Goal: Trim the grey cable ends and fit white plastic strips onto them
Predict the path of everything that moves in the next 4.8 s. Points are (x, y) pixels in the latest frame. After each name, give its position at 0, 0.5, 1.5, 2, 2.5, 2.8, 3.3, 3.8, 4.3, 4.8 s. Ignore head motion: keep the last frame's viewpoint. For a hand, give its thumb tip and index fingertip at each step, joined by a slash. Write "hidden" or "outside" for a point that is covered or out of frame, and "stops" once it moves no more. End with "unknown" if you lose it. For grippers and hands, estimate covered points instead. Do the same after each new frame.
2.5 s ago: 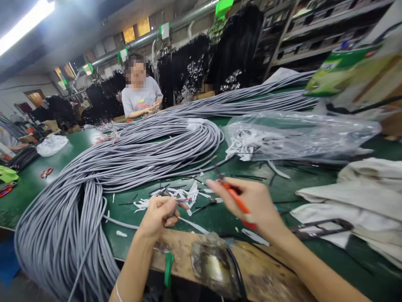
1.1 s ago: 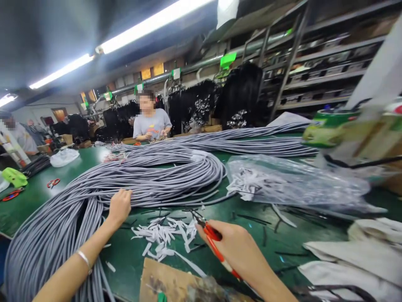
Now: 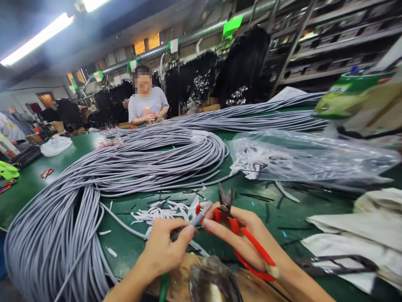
red-handled scissors: (237, 228) (223, 226) (221, 234) (219, 236) (225, 238) (219, 238) (220, 242) (219, 243) (233, 229) (220, 231)
grey cable: (137, 233) (141, 238) (141, 250) (138, 253) (136, 257) (134, 257) (135, 257) (134, 256) (132, 254) (132, 252)
left hand: (191, 227)/(196, 242) (195, 232)/(203, 235) (201, 238)/(205, 247) (201, 239)/(201, 246) (201, 228)/(191, 251) (192, 222)/(191, 244) (193, 227)/(192, 245) (194, 224)/(193, 243) (188, 225)/(190, 228) (193, 232)/(191, 237)
right hand: (200, 218)/(206, 226) (194, 213)/(206, 227) (192, 216)/(209, 235) (189, 222)/(207, 238) (191, 221)/(211, 239) (191, 221)/(208, 239) (202, 223)/(207, 237) (202, 224)/(210, 239) (196, 219)/(208, 223) (190, 220)/(205, 228)

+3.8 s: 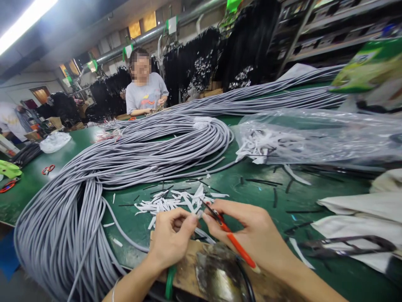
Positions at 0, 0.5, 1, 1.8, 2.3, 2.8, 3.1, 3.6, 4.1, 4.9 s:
red-handled scissors: (226, 231) (242, 216) (227, 219) (241, 216) (239, 210) (250, 207) (237, 216) (245, 200) (263, 207) (268, 212)
grey cable: (138, 247) (137, 245) (137, 243) (140, 239) (137, 239) (133, 235) (140, 240) (135, 237) stops
left hand: (199, 213)/(198, 231) (193, 214)/(195, 217) (198, 220)/(196, 225) (200, 213)/(199, 231) (195, 210)/(189, 218) (200, 206)/(195, 213) (202, 212)/(194, 224) (192, 202)/(192, 212) (185, 199)/(192, 203) (187, 209)/(194, 211)
right hand: (207, 213)/(216, 227) (201, 208)/(214, 211) (194, 209)/(210, 216) (196, 208)/(222, 216) (199, 203)/(222, 212) (210, 194)/(234, 207) (203, 204)/(217, 210) (238, 195)/(240, 198) (242, 191)/(237, 192) (213, 192)/(212, 197)

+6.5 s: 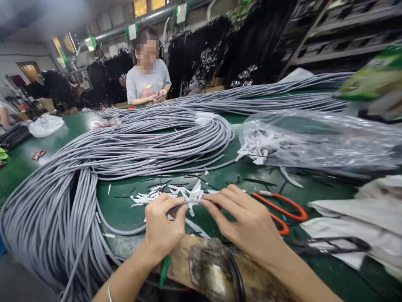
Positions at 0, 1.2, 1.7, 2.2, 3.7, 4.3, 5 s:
grey cable: (133, 232) (133, 238) (129, 234) (131, 235) (129, 230) (130, 232) (125, 234)
left hand: (184, 203)/(190, 203) (175, 198)/(179, 197) (176, 200)/(181, 199) (184, 200)/(184, 206) (193, 203)/(188, 220) (185, 192)/(181, 208) (189, 200)/(196, 218)

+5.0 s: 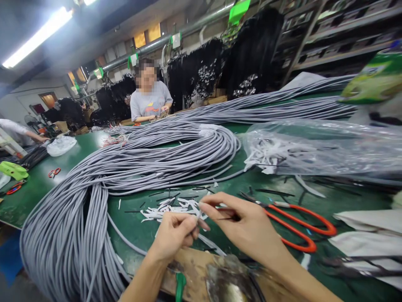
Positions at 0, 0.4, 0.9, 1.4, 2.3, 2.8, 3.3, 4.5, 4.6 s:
grey cable: (137, 249) (140, 250) (143, 246) (141, 250) (144, 250) (144, 252) (148, 251) (147, 249) (151, 253)
left hand: (197, 213)/(207, 232) (197, 216)/(207, 233) (194, 217)/(208, 225) (182, 208)/(192, 206) (186, 209)/(194, 207) (185, 209)/(193, 207) (196, 218)/(208, 226) (200, 219)/(212, 237) (204, 222)/(216, 240)
right hand: (200, 204)/(201, 213) (196, 209)/(215, 230) (194, 210)/(215, 233) (200, 212)/(208, 236) (199, 214)/(209, 238) (199, 213)/(208, 236) (203, 206)/(215, 230) (209, 198)/(210, 216) (229, 182)/(227, 203)

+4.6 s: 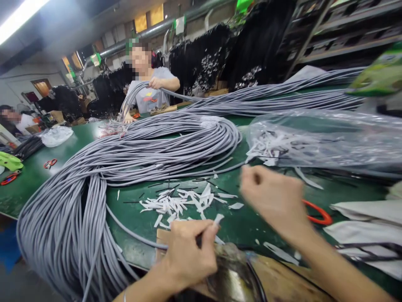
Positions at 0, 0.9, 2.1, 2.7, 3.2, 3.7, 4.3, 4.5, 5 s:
red-handled scissors: (314, 213) (314, 213) (314, 213) (314, 213) (314, 213) (255, 198) (205, 221) (208, 221) (222, 212)
grey cable: (150, 242) (148, 228) (138, 239) (136, 240) (128, 238) (124, 236) (135, 238) (137, 238) (140, 241)
left hand: (203, 213)/(214, 230) (215, 241)/(228, 249) (187, 209)/(196, 209) (191, 201)/(190, 207) (183, 194)/(180, 193) (179, 202)/(171, 199) (174, 208)/(188, 230) (178, 210)/(192, 232) (200, 214)/(193, 194)
right hand: (231, 173)/(227, 194) (197, 197)/(206, 205) (199, 208)/(196, 223) (197, 212)/(190, 226) (199, 217)/(198, 223) (253, 193)/(255, 199) (188, 217)/(201, 220) (187, 217)/(213, 225) (193, 205)/(207, 211)

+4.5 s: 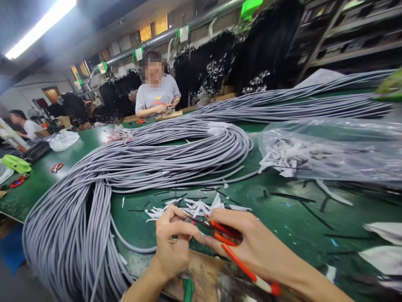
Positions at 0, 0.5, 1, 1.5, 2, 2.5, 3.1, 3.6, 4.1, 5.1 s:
red-handled scissors: (227, 243) (243, 234) (240, 233) (234, 227) (233, 226) (238, 224) (239, 220) (222, 235) (219, 242) (223, 248)
grey cable: (144, 251) (147, 255) (148, 255) (147, 254) (146, 254) (147, 252) (146, 252) (142, 253) (143, 259) (137, 260)
left hand: (188, 222)/(205, 248) (213, 228)/(204, 204) (199, 210)/(198, 215) (207, 216)/(197, 216) (212, 222)/(199, 220) (209, 220)/(197, 213) (207, 228)/(203, 221) (184, 221)/(196, 231) (182, 223)/(200, 236) (193, 218)/(183, 220)
right hand: (199, 231)/(228, 242) (206, 219)/(221, 226) (202, 220)/(221, 224) (200, 219)/(217, 221) (199, 222)/(220, 225) (203, 216)/(215, 218) (205, 218)/(218, 219) (204, 221)/(211, 226) (205, 227)/(218, 245) (193, 225)/(224, 246)

